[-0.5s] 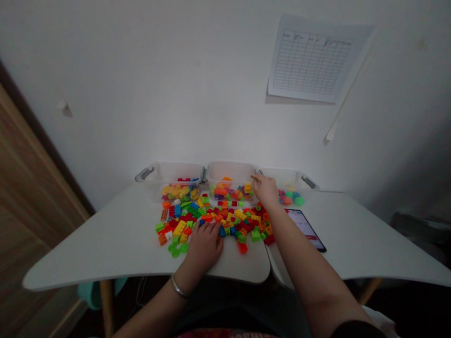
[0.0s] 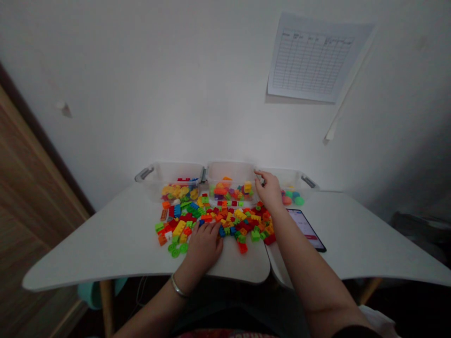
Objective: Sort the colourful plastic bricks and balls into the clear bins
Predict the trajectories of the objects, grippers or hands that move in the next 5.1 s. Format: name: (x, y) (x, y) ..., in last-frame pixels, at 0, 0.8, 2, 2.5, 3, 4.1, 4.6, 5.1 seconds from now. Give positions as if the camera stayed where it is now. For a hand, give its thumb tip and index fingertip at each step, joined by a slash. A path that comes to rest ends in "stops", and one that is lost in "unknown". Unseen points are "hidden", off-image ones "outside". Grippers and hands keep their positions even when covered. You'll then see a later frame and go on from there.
yellow brick: (239, 214) (239, 214) (239, 215) (238, 214) (234, 214) (250, 175) (240, 177) (237, 189)
right hand: (257, 180)/(254, 173) (244, 217)/(245, 213) (243, 217)/(244, 214) (241, 215)/(242, 212) (239, 214)/(237, 215) (252, 180)/(255, 177) (251, 180)/(248, 182) (250, 185)/(248, 177)

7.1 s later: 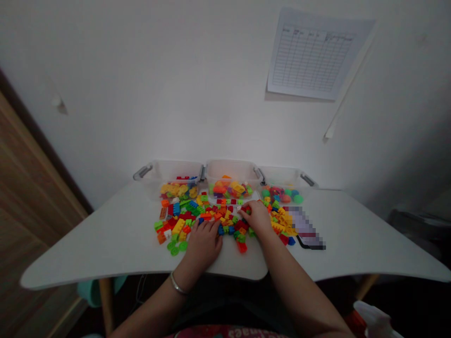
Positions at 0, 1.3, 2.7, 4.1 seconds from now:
small white brick: (239, 215) (254, 175) hidden hidden
small white brick: hidden (236, 210) (237, 210) (254, 174)
right hand: (240, 211)/(243, 209) (253, 176)/(253, 180) (238, 210)/(238, 207) (259, 179)/(255, 176)

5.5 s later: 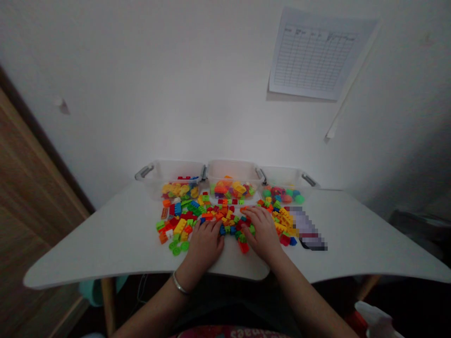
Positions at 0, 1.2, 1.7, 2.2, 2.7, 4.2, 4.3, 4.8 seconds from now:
lime green brick: (252, 229) (252, 229) (251, 226) (253, 221) (260, 210) (249, 190) stops
right hand: (243, 222)/(242, 210) (252, 214)/(246, 212) (251, 230)/(252, 223) (254, 224)/(253, 218) (261, 214)/(263, 209) (253, 178)/(255, 175) (254, 178)/(257, 172) (243, 221)/(243, 217)

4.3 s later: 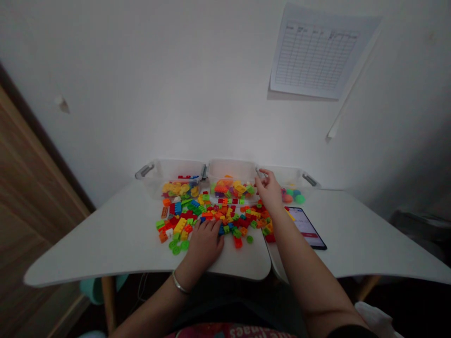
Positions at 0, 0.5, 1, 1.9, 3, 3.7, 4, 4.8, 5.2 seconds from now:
small red brick: hidden (247, 219) (247, 219) (243, 219) (261, 173) hidden hidden hidden hidden
right hand: (256, 178)/(259, 171) (244, 221)/(244, 217) (245, 223)/(247, 223) (245, 221)/(248, 221) (264, 176)/(261, 174) (258, 182)/(257, 176) (264, 195)/(259, 192) (247, 226)/(247, 222) (250, 223)/(250, 224)

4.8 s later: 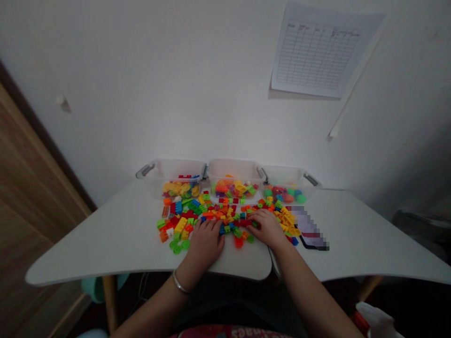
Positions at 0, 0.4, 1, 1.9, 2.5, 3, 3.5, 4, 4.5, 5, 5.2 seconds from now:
long red brick: (245, 223) (246, 218) (260, 186) (249, 185) stops
small orange brick: hidden hidden hidden hidden hidden (250, 216) (250, 216) (257, 207) (257, 170) (244, 178) hidden
right hand: (248, 226)/(247, 222) (251, 223)/(251, 224) (262, 190)/(258, 183) (254, 180)/(246, 175) (253, 206)/(249, 206) (248, 216)/(247, 211) (249, 217)/(245, 212) (252, 209)/(252, 200) (258, 174)/(252, 169) (243, 179)/(241, 179) (245, 178)/(241, 176)

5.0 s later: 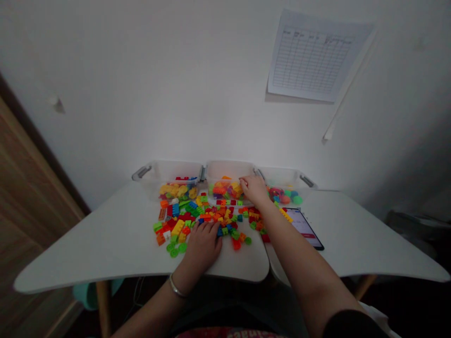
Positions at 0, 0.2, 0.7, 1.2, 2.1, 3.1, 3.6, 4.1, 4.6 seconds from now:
small green brick: hidden hidden (246, 215) (246, 215) (246, 217) (256, 175) (247, 179) hidden hidden
right hand: (241, 180)/(239, 181) (243, 180)/(239, 178) (249, 205)/(244, 202) (248, 216)/(247, 209) (248, 219)/(246, 215) (255, 177)/(252, 171) (249, 176)/(248, 180) (257, 181)/(251, 179) (243, 213)/(238, 210)

